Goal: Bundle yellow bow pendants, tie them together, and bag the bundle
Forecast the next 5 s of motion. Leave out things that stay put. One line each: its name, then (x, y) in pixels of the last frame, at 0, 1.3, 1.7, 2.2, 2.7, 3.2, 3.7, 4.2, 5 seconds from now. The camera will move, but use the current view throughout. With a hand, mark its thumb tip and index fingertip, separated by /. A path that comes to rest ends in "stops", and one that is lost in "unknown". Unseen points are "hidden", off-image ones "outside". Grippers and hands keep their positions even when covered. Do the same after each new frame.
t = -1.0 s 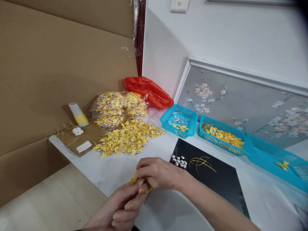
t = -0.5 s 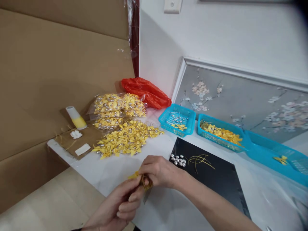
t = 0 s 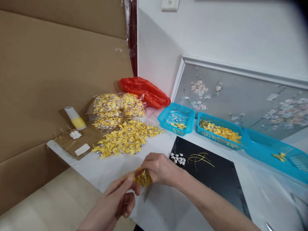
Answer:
bundle of yellow bow pendants: (142, 178) (143, 181) (145, 175) (147, 177) (143, 171) (144, 173) (142, 176) (145, 170) (147, 175)
yellow bow pendant: hidden hidden (141, 144) (153, 152) (148, 165) hidden hidden hidden hidden
yellow bow pendant: hidden hidden hidden (144, 143) (144, 143) (144, 143) (151, 145) (147, 161) hidden
left hand: (134, 175)/(138, 184) (137, 174)/(139, 174) (142, 174)/(144, 174) (145, 174)/(147, 174) (143, 176)/(144, 174) (139, 171)/(141, 172) (140, 170)/(146, 168) (145, 170)/(148, 168) (147, 176)/(148, 173)
right hand: (145, 171)/(142, 173) (139, 170)/(137, 173) (144, 142)/(141, 143) (154, 149)/(154, 151) (150, 175)/(143, 174) (153, 151)/(150, 151) (151, 144)/(150, 146) (155, 167)/(146, 170) (150, 168)/(147, 172)

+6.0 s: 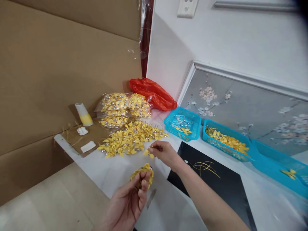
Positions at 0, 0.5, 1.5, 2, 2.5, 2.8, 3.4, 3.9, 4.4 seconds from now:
bundle of yellow bow pendants: (144, 175) (141, 172) (135, 173) (138, 175) (138, 175) (142, 174) (146, 180) (144, 176) (140, 177)
yellow bow pendant: (149, 153) (149, 165) hidden hidden hidden hidden hidden hidden hidden
yellow bow pendant: hidden hidden hidden (145, 139) (152, 149) (164, 162) (151, 176) hidden hidden
left hand: (139, 178)/(143, 172) (147, 174)/(149, 167) (139, 178)/(142, 174) (141, 179)/(145, 175) (144, 178)/(147, 173) (148, 177)/(152, 171) (152, 186)/(153, 179) (146, 178)/(148, 173) (140, 176)/(145, 170)
right hand: (149, 149)/(150, 152) (159, 164)/(153, 165) (145, 175)/(136, 172) (144, 141)/(142, 136) (152, 144)/(152, 146) (169, 155)/(161, 156) (162, 177)/(149, 186) (153, 166)/(145, 155) (147, 151)/(146, 154)

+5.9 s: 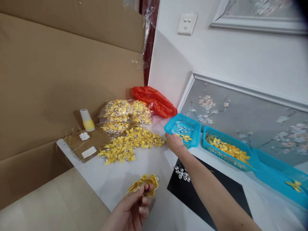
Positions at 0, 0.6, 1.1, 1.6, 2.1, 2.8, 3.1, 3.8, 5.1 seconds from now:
bundle of yellow bow pendants: (146, 184) (151, 187) (153, 188) (149, 185) (145, 184) (144, 185) (146, 185) (147, 181) (150, 192)
yellow bow pendant: (166, 140) (174, 160) (166, 171) (157, 178) hidden hidden hidden hidden hidden
yellow bow pendant: hidden hidden hidden hidden hidden (160, 141) (162, 149) (177, 186) hidden
left hand: (145, 187)/(147, 185) (151, 188)/(154, 184) (155, 191)/(157, 184) (154, 188)/(155, 182) (149, 185)/(151, 181) (145, 186)/(146, 184) (146, 186)/(149, 183) (147, 184)/(150, 179) (148, 195)/(151, 193)
right hand: (165, 139)/(167, 136) (177, 157)/(170, 155) (168, 161)/(165, 164) (164, 180)/(161, 184) (156, 193)/(149, 195) (164, 141)/(162, 142) (166, 145)/(166, 147) (177, 174)/(167, 180) (170, 159)/(161, 156)

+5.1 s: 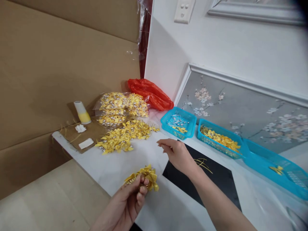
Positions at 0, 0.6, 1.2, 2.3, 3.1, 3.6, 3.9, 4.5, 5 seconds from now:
bundle of yellow bow pendants: (144, 178) (135, 170) (136, 169) (137, 171) (137, 175) (146, 172) (147, 171) (142, 171) (139, 174)
yellow bow pendant: hidden (156, 162) (160, 161) (144, 162) hidden hidden hidden hidden hidden
yellow bow pendant: (156, 129) (156, 129) (156, 129) (156, 129) (153, 130) (161, 151) (157, 167) hidden hidden
left hand: (142, 180)/(145, 178) (128, 175)/(128, 172) (133, 172)/(136, 168) (142, 174)/(143, 170) (137, 175)/(140, 175) (146, 173)/(150, 169) (150, 173)/(152, 168) (147, 174)/(148, 171) (137, 175)/(139, 175)
right hand: (163, 148)/(155, 146) (158, 163)/(152, 163) (168, 161)/(161, 159) (146, 182)/(136, 162) (159, 131)/(154, 124) (166, 145)/(164, 146) (160, 167)/(156, 171) (153, 179)/(147, 178) (150, 133)/(150, 130)

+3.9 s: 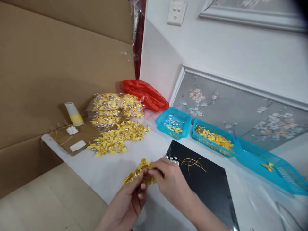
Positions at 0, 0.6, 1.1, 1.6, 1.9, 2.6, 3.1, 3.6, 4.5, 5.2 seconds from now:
bundle of yellow bow pendants: (140, 173) (135, 173) (132, 176) (136, 173) (137, 173) (136, 173) (128, 176) (130, 171) (130, 171) (129, 175)
yellow bow pendant: hidden (146, 129) (145, 133) (148, 146) (143, 161) hidden hidden hidden hidden hidden
yellow bow pendant: hidden hidden hidden hidden hidden hidden (136, 140) (137, 163) hidden hidden
yellow bow pendant: hidden hidden hidden hidden hidden hidden hidden (144, 130) (144, 130) (146, 138)
left hand: (143, 174)/(145, 169) (140, 176)/(141, 173) (129, 178)/(132, 177) (135, 175)/(137, 170) (140, 175)/(141, 170) (133, 177)/(134, 172) (126, 178)/(129, 172) (133, 173)/(133, 167) (126, 177)/(129, 170) (129, 179)/(131, 172)
right hand: (153, 168)/(149, 172) (146, 181)/(139, 180) (145, 134)/(145, 132) (149, 143)/(150, 146) (148, 166)/(146, 167) (146, 152)/(141, 152) (138, 142)/(136, 143) (144, 164)/(139, 167) (148, 139)/(144, 138) (150, 131)/(149, 133)

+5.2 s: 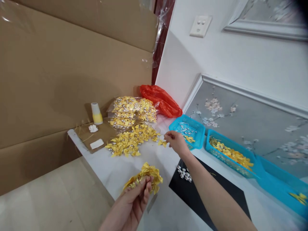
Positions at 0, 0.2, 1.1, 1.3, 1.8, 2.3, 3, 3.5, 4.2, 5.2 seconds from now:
bundle of yellow bow pendants: (145, 178) (149, 177) (152, 179) (151, 183) (152, 180) (156, 174) (152, 176) (147, 179) (151, 174) (150, 180)
yellow bow pendant: (162, 142) (161, 155) hidden hidden hidden hidden hidden hidden hidden hidden
yellow bow pendant: hidden hidden hidden (158, 133) (167, 142) (167, 168) hidden hidden hidden hidden
yellow bow pendant: hidden hidden hidden hidden (158, 142) (158, 142) (158, 142) (159, 143) (158, 168) hidden
left hand: (146, 182)/(148, 175) (149, 181)/(151, 174) (148, 183)/(151, 179) (150, 185)/(154, 184) (151, 184)/(155, 181) (156, 178)/(159, 173) (155, 180)/(157, 178) (145, 180)/(147, 178) (151, 180)/(152, 174) (154, 182)/(157, 183)
right hand: (165, 135)/(164, 137) (163, 150)/(164, 153) (164, 143)/(160, 140) (157, 132)/(157, 127) (166, 137)/(166, 140) (174, 169)/(170, 172) (166, 181)/(159, 184) (159, 134)/(159, 135) (162, 175)/(153, 174) (164, 179)/(154, 178)

